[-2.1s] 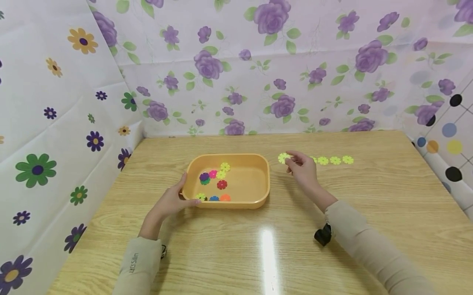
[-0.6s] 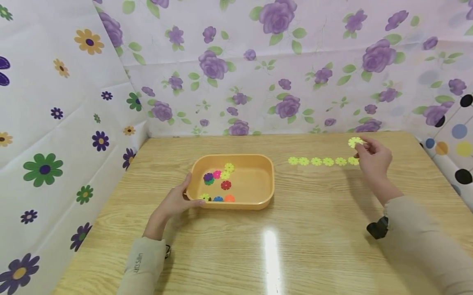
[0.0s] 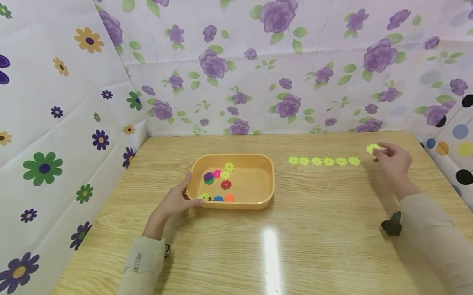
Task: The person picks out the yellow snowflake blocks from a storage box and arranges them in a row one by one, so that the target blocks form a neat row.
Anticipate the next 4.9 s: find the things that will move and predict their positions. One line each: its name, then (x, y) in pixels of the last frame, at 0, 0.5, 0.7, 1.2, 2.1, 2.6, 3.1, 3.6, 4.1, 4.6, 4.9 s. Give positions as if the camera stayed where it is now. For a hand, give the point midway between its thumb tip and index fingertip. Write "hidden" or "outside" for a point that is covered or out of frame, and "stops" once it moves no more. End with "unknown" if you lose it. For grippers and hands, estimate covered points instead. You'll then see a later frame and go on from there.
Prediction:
yellow snowflake block: (372, 149) (371, 153) (369, 156) (367, 161) hidden hidden (369, 161) stops
right hand: (370, 146) (368, 150) (366, 153) (366, 157) (352, 148) (334, 151) (313, 153) (292, 154) (264, 158) (233, 167) (219, 174)

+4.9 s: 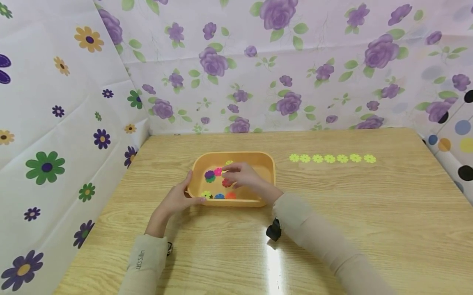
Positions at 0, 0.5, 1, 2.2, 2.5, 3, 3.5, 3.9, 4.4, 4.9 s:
yellow snowflake block: (207, 194) (207, 194) (207, 194) (209, 191) (209, 189) (209, 187) (216, 179) (223, 176) (235, 171) (247, 167)
right hand: (220, 172) (207, 179) (204, 188) (207, 191) (208, 186) (207, 181) (214, 175) (221, 171) (234, 166) (246, 162)

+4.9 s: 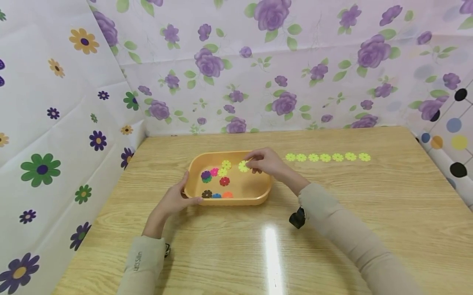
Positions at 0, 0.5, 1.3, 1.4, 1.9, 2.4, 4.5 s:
yellow snowflake block: (243, 166) (262, 163) (285, 157) (289, 155) (309, 151) (327, 148) hidden
right hand: (242, 162) (260, 159) (283, 153) (286, 152) (306, 147) (324, 143) unknown

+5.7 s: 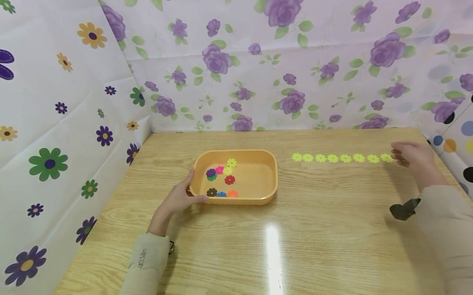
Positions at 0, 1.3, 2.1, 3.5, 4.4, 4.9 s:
right hand: (383, 143) (340, 144) (293, 155) (233, 170) (225, 170) (230, 168)

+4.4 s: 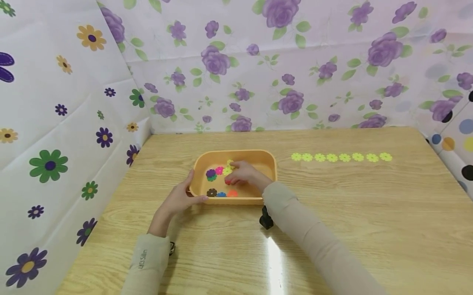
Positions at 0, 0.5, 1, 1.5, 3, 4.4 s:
yellow snowflake block: (231, 164) (229, 168) (234, 166) (238, 164) (277, 149) (336, 136)
right hand: (225, 170) (230, 168) (234, 166) (238, 162) (277, 149) (334, 134)

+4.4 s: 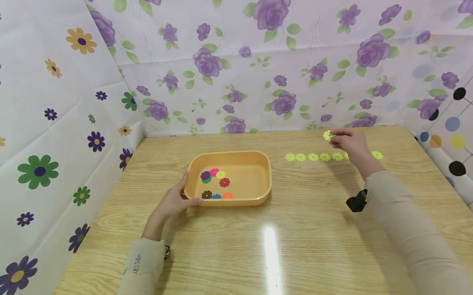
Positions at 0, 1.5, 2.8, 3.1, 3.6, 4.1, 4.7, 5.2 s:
yellow snowflake block: (328, 136) hidden hidden hidden hidden (389, 156) stops

